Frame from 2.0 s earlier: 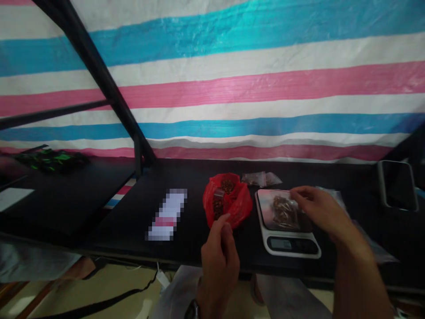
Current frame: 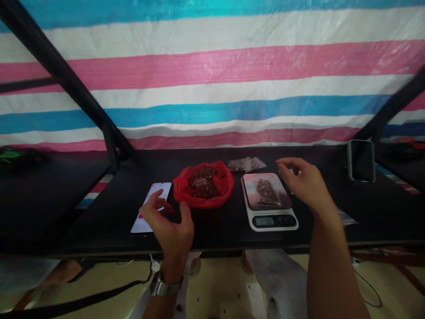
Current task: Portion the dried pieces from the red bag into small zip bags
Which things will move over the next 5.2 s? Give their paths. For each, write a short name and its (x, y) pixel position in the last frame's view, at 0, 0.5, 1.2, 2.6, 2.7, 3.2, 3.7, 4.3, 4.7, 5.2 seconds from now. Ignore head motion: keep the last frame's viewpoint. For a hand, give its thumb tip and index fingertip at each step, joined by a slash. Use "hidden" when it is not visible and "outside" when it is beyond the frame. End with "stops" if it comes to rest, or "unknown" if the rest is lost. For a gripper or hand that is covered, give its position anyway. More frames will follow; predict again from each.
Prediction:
small zip bag filled with dried pieces: (268, 192) (267, 194) (238, 171) (227, 176) (227, 176) (244, 160) (261, 160) stops
small clear zip bag: hidden hidden hidden hidden hidden hidden hidden hidden (292, 178) (247, 172)
left hand: (185, 203)/(163, 191) (238, 203)/(245, 191) (230, 158)/(235, 166) (219, 159)/(222, 160) (220, 159)/(223, 161) (214, 159)/(214, 151) (193, 150)/(191, 147) (200, 152)/(199, 150) (205, 152)/(207, 151) (249, 186)/(250, 157)
right hand: (278, 166)/(272, 164) (268, 174)/(265, 177) (245, 152)/(245, 143) (227, 158)/(228, 146) (226, 158)/(226, 147) (251, 142)/(257, 139) (287, 153)/(284, 154) (312, 179)/(306, 174) (300, 183)/(292, 178) (248, 171)/(244, 169)

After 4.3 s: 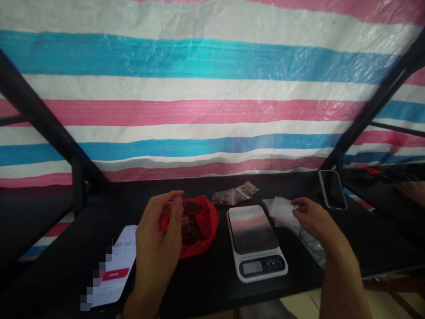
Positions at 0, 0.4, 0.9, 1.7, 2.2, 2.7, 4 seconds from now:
small clear zip bag: hidden (277, 210) (230, 218) (167, 221) (160, 225) (150, 224) (137, 217)
left hand: (180, 199)/(180, 194) (185, 200)/(188, 196) (233, 230)/(232, 201) (175, 215)/(175, 215) (170, 216)/(172, 217) (163, 210)/(164, 215) (151, 205)/(145, 203)
right hand: (295, 211)/(289, 205) (284, 216)/(277, 210) (230, 218)/(226, 217) (188, 219)/(185, 219) (186, 218)/(187, 213) (192, 219)/(189, 215) (186, 220)/(185, 224)

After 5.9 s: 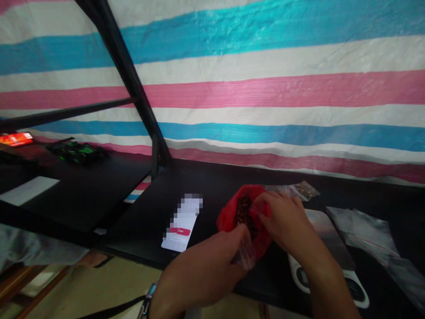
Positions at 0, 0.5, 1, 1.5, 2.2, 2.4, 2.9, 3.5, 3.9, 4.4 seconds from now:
small clear zip bag: (245, 251) (256, 269) (242, 251) (240, 232) (237, 208) (241, 206) (235, 200) (224, 204) (210, 196) (208, 194)
small clear plastic scoop cup: (255, 203) (261, 217) (242, 218) (239, 215) (252, 192) (247, 193) (243, 185) (237, 200) (234, 207) (234, 206)
left hand: (244, 263)/(249, 258) (256, 277)/(260, 276) (241, 262)/(246, 258) unknown
right hand: (260, 211)/(253, 209) (265, 222)/(258, 218) (244, 217)/(241, 215) (244, 217)/(239, 215) (257, 192)/(254, 190) (253, 196)/(250, 190) (250, 193)/(247, 181) (237, 204)/(234, 201) (235, 211)/(232, 208) (237, 204)/(234, 206)

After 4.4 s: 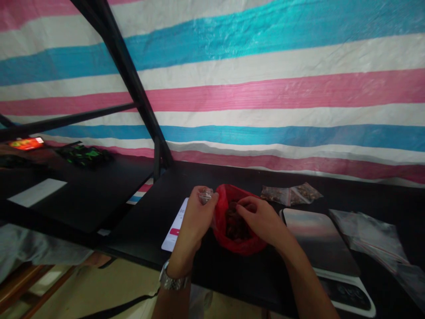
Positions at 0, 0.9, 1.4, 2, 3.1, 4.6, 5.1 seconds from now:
small clear zip bag: (207, 196) (230, 205) (222, 206) (213, 202) (224, 203) (236, 199) (240, 201)
small clear plastic scoop cup: (233, 208) (236, 190) (233, 200) (231, 208) (229, 192) hidden hidden
left hand: (216, 192)/(211, 191) (238, 206)/(237, 196) (224, 207)/(219, 199) (219, 206)/(216, 197) (227, 204)/(227, 195) (229, 189)/(231, 188) (229, 189)/(229, 190)
right hand: (237, 206)/(234, 208) (245, 199)/(240, 184) (243, 202)/(239, 200) (235, 210)/(231, 210) (235, 200)/(231, 187) (246, 188)/(243, 188) (249, 187)/(244, 188)

